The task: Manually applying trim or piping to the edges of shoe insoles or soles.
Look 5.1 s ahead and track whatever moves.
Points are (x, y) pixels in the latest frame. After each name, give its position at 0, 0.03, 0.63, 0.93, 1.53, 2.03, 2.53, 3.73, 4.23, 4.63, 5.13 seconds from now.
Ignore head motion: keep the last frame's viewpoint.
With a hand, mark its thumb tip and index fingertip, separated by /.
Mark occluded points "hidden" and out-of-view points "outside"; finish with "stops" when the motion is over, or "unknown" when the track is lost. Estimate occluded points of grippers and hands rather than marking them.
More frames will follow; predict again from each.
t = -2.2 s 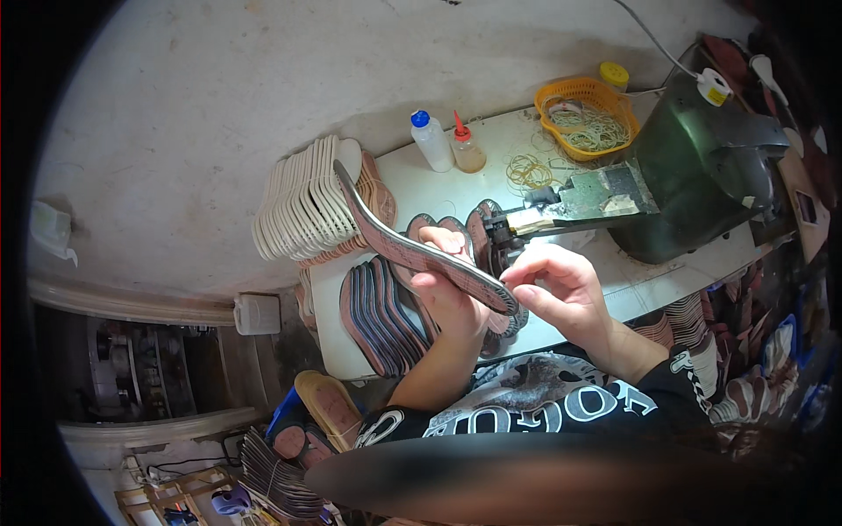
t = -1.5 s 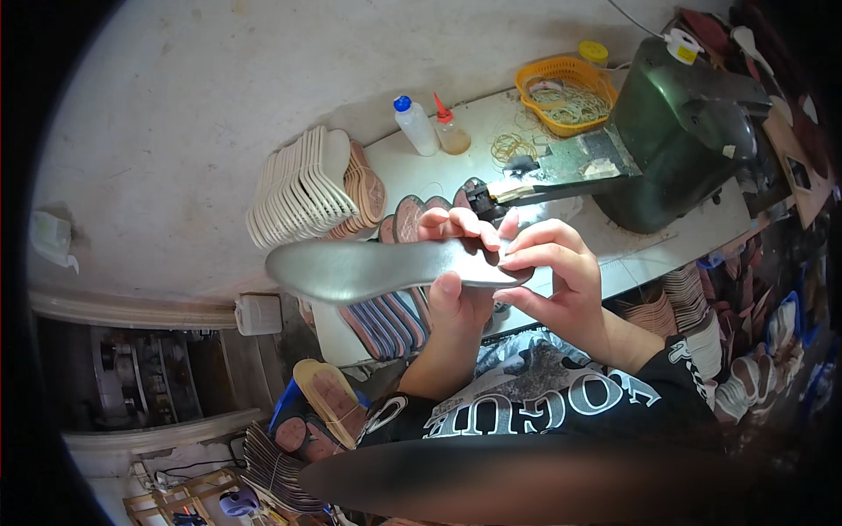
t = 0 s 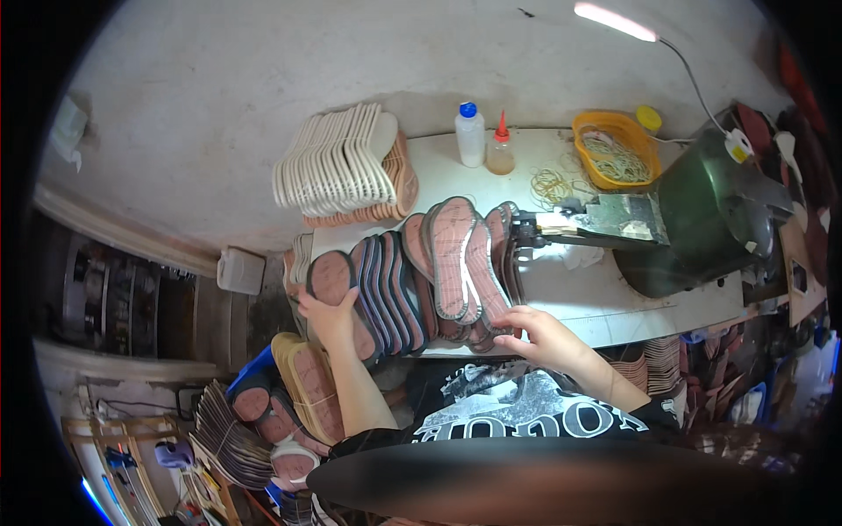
pink insole with dark trim: (338, 300) (334, 302) (471, 292) (479, 289) (530, 254) (550, 233) (531, 215) (499, 226) (546, 277) (557, 254) (540, 220)
left hand: (356, 291)/(313, 290) (352, 292)/(303, 292) (445, 270)/(432, 249) (438, 255)/(457, 242) (502, 209)/(484, 190) (527, 178)/(525, 173) (501, 158)/(494, 165) (534, 220)/(509, 212) (545, 225)/(525, 253) (543, 207)/(504, 229) (541, 223)/(534, 211)
right hand: (501, 344)/(497, 327) (504, 343)/(499, 326) (486, 317)/(486, 308) (506, 310)/(487, 292) (541, 242)/(539, 254) (572, 279)/(556, 284) (549, 253)/(523, 264) (560, 218)/(536, 231) (561, 246)/(550, 256) (564, 297)/(551, 289) (553, 246)/(536, 238)

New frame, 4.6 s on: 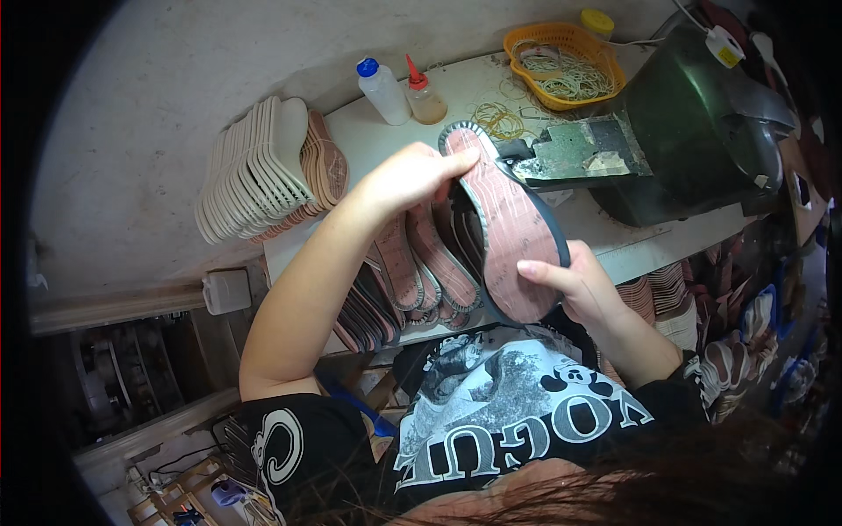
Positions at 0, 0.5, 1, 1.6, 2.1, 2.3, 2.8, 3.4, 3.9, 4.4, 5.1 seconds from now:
pink insole with dark trim: (504, 221) (474, 186) (460, 171) (426, 171) (481, 245) (492, 235) (498, 196) (414, 245) (393, 240) (405, 242) (379, 208)
white plastic bottle with blue cap: (382, 92) (382, 92) (382, 92) (382, 92) (382, 92) (382, 92) (382, 92) (382, 92) (382, 92) (407, 102) (426, 68)
left hand: (479, 160)/(439, 197) (480, 181)/(472, 165) (467, 155)/(459, 106) (454, 166)/(437, 163) (485, 188)/(463, 223) (480, 195)/(455, 226) (461, 168)/(432, 192) (357, 144)/(363, 156) (396, 111)/(363, 103) (430, 113)/(405, 95) (308, 287)/(294, 288)
right hand: (525, 269)/(511, 256) (498, 211)/(479, 201) (472, 216)/(454, 218) (486, 181)/(461, 194) (478, 249)/(473, 237) (487, 239)/(474, 223) (531, 251)/(520, 266) (452, 269)/(449, 284) (431, 268)/(437, 280) (447, 279)/(451, 288) (450, 301)/(443, 287)

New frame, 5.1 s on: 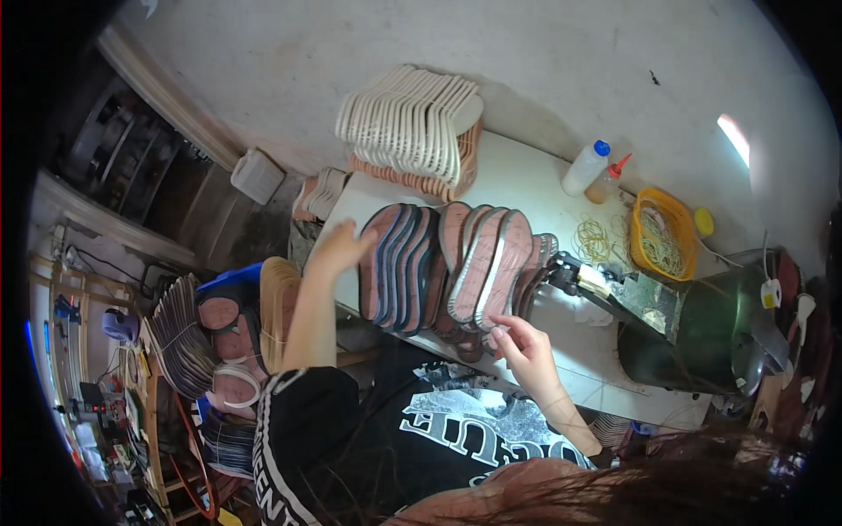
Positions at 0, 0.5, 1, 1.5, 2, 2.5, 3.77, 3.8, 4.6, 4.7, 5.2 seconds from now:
pink insole with dark trim: (374, 263) (395, 248) (535, 304) (548, 312) (551, 283) (573, 293) (574, 247) (574, 247) (546, 245) (544, 248) (522, 274)
left hand: (377, 235)/(358, 225) (405, 269)/(364, 215) (541, 287)/(541, 263) (567, 283)/(574, 268) (558, 237)/(556, 225) (574, 236)/(567, 233) (582, 261)/(579, 244) (582, 260)/(579, 243) (574, 261)/(562, 244) (575, 263)/(561, 246) (570, 271)/(549, 264)
right hand: (495, 335)/(493, 321) (501, 352)/(495, 341) (541, 346)/(538, 311) (559, 332)/(549, 308) (569, 318)/(551, 327) (582, 341)/(566, 345) (592, 284)/(565, 278) (592, 284)/(566, 277) (601, 279)/(571, 278) (602, 278)/(573, 278) (595, 276)/(576, 279)

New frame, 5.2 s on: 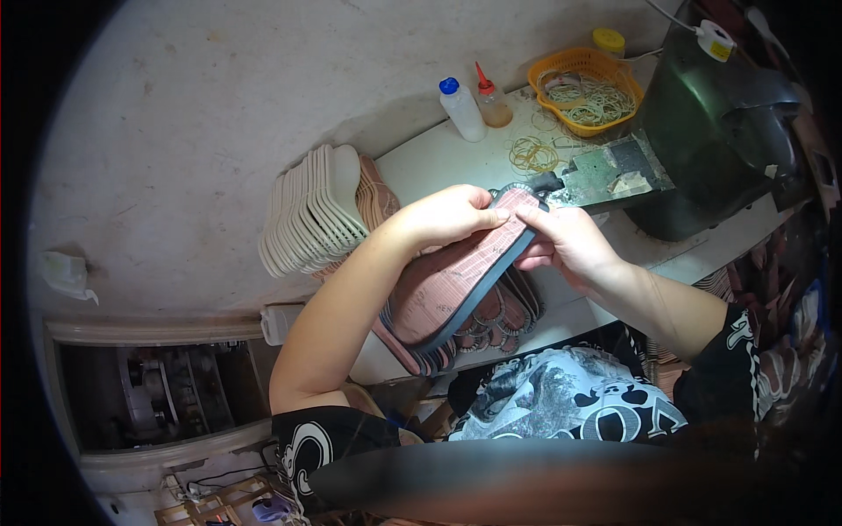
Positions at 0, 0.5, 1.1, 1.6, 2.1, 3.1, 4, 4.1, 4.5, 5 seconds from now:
pink insole with dark trim: (463, 267) (544, 262) (510, 218) (505, 213) (488, 201) (517, 258) (512, 219) (488, 247) (449, 264) (445, 276)
pink insole with dark trim: (380, 328) (380, 328) (380, 328) (380, 328) (380, 328) (380, 328) (380, 328) (380, 328) (381, 307) (387, 297)
left hand: (508, 219)/(490, 227) (521, 204)/(502, 240) (496, 176)/(488, 179) (502, 195)/(491, 189) (493, 193)/(500, 179) (509, 220)/(499, 245) (484, 182)/(469, 205) (421, 200)/(441, 215) (398, 322)/(378, 327) (433, 323)/(378, 304)
right hand: (525, 207)/(517, 222) (561, 290)/(549, 292) (536, 219)/(519, 224) (518, 269)/(507, 278) (521, 218)/(500, 224) (519, 271)/(519, 251) (545, 254)/(541, 266) (529, 293)/(524, 300) (479, 321)/(488, 287) (505, 334)/(491, 300)

